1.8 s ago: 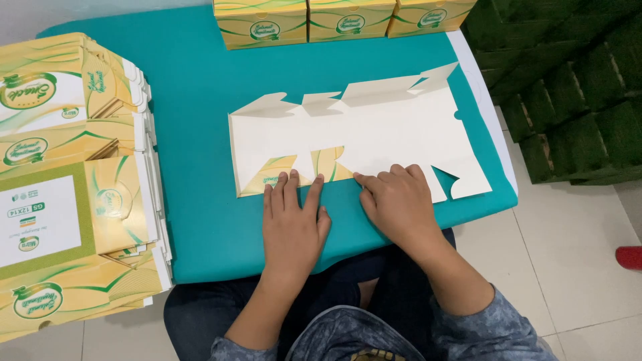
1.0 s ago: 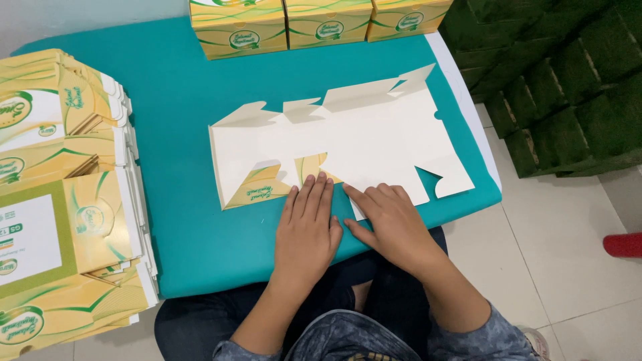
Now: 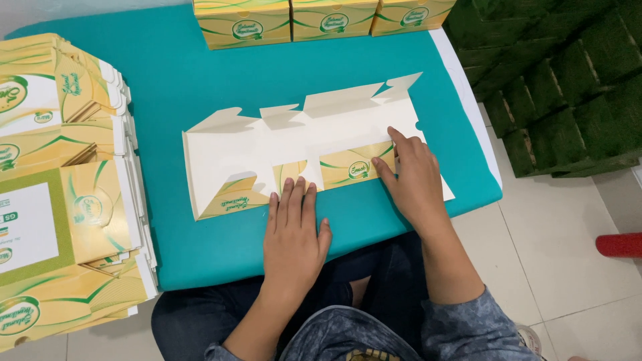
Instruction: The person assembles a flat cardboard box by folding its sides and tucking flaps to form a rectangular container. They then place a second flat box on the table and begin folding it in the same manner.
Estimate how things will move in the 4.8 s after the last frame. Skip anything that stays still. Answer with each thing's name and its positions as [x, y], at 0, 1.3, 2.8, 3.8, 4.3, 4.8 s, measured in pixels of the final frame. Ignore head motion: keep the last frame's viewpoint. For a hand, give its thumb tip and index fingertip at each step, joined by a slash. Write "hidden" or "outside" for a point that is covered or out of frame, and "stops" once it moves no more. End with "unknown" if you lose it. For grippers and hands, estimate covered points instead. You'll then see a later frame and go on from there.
yellow and white cardboard snack box: [309, 148] [311, 147] [308, 144] [310, 145] [314, 142] [298, 139]
left hand: [325, 219]/[313, 187] [339, 221]/[340, 188] [396, 202]/[411, 166] [410, 204]/[405, 169] [399, 206]/[399, 185] [359, 162]/[358, 154]
right hand: [375, 160]/[391, 133] [379, 192]/[375, 177] [430, 161]/[437, 157] [423, 180]/[433, 153] [423, 176]/[429, 150] [399, 161]/[393, 146]

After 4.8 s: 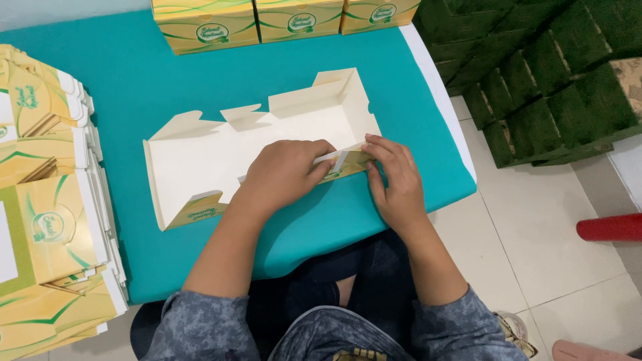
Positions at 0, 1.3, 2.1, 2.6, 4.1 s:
yellow and white cardboard snack box: [266, 142] [256, 142] [255, 141] [253, 149] [274, 135]
left hand: [329, 163]/[329, 155] [318, 166]/[317, 157] [326, 167]/[321, 165] [240, 218]/[223, 203] [306, 170]/[307, 168]
right hand: [370, 160]/[362, 146] [359, 149]/[348, 145] [351, 162]/[343, 153] [354, 161]/[344, 159] [351, 164]/[339, 161]

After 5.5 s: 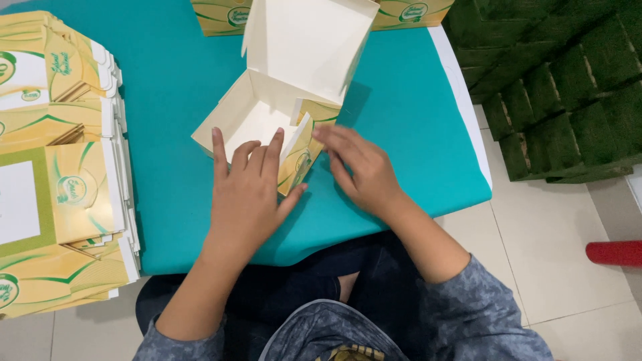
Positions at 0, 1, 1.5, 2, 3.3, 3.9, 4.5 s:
yellow and white cardboard snack box: [281, 105] [274, 85] [293, 83] [293, 84] [286, 85] stops
left hand: [306, 184]/[280, 129] [257, 147]/[257, 124] [265, 140]/[272, 122] [271, 136]/[275, 125] [269, 126]/[252, 129] [286, 144]/[277, 124] [302, 149]/[287, 96]
right hand: [331, 152]/[314, 135] [313, 111]/[307, 109] [315, 117]/[313, 113] [319, 112]/[318, 112] [302, 124]/[288, 118] [307, 126]/[292, 124] [299, 136]/[284, 132]

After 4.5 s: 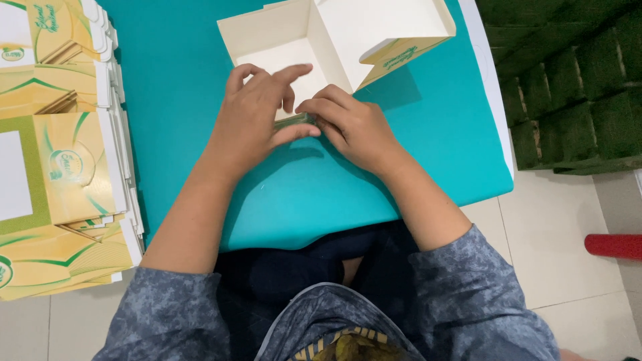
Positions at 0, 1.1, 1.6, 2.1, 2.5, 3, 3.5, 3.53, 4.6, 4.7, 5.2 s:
yellow and white cardboard snack box: [306, 56] [304, 95] [308, 94] [308, 92] [306, 96] stops
left hand: [320, 131]/[308, 71] [238, 69]/[247, 56] [210, 45]/[234, 35] [251, 79]/[247, 45] [244, 82]/[247, 64] [232, 82]/[243, 67] [245, 94]/[245, 38] [243, 100]/[245, 39] [260, 142]/[255, 102] [265, 142]/[258, 104] [217, 102]/[231, 79]
right hand: [317, 117]/[301, 112] [397, 48]/[383, 51] outside [373, 75]/[372, 29] [367, 88]/[365, 45] [366, 90]/[364, 45] [368, 98]/[365, 55] [366, 98]/[364, 57] [381, 127]/[374, 97] [379, 126]/[369, 106] [369, 129]/[363, 113]

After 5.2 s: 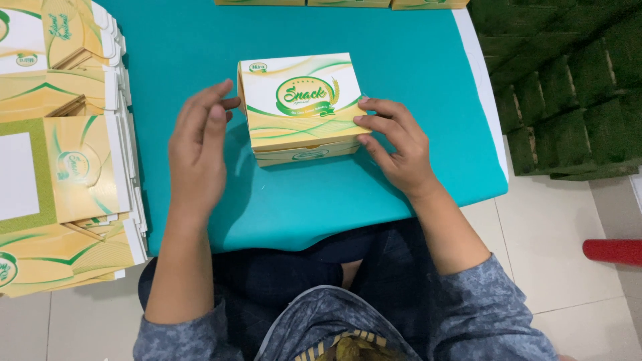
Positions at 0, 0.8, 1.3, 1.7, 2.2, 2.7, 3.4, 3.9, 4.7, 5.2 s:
left hand: [216, 107]/[230, 85] [240, 70]/[253, 66] [257, 148]/[252, 122] [264, 151]/[263, 148] [260, 144]/[260, 140] [259, 142]/[264, 143] [261, 147]/[263, 143] [263, 146]/[265, 145] [281, 212]/[276, 203] [276, 213]/[277, 199]
right hand: [361, 134]/[355, 118] [356, 144]/[360, 127] [367, 134]/[360, 126] [369, 126]/[359, 122] [368, 126]/[359, 120] [367, 126]/[360, 119] [368, 130]/[360, 124] [360, 139]/[358, 133] unknown

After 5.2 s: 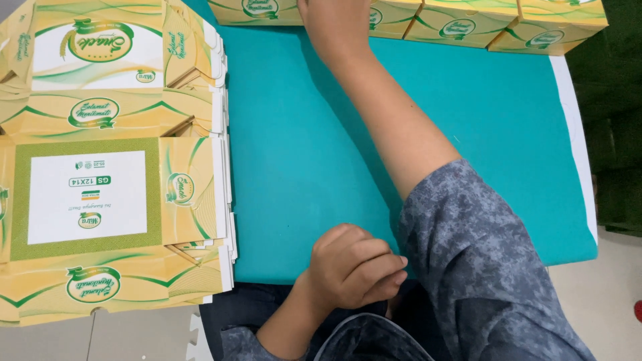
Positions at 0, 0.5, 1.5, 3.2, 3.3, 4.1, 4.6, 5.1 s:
flat yellow and white snack box blank: [92, 127] [92, 127] [92, 127] hidden [60, 92] [387, 95] [390, 97] [387, 108]
left hand: [401, 276]/[404, 261] [402, 276]/[402, 260] [165, 329]/[107, 280] unknown

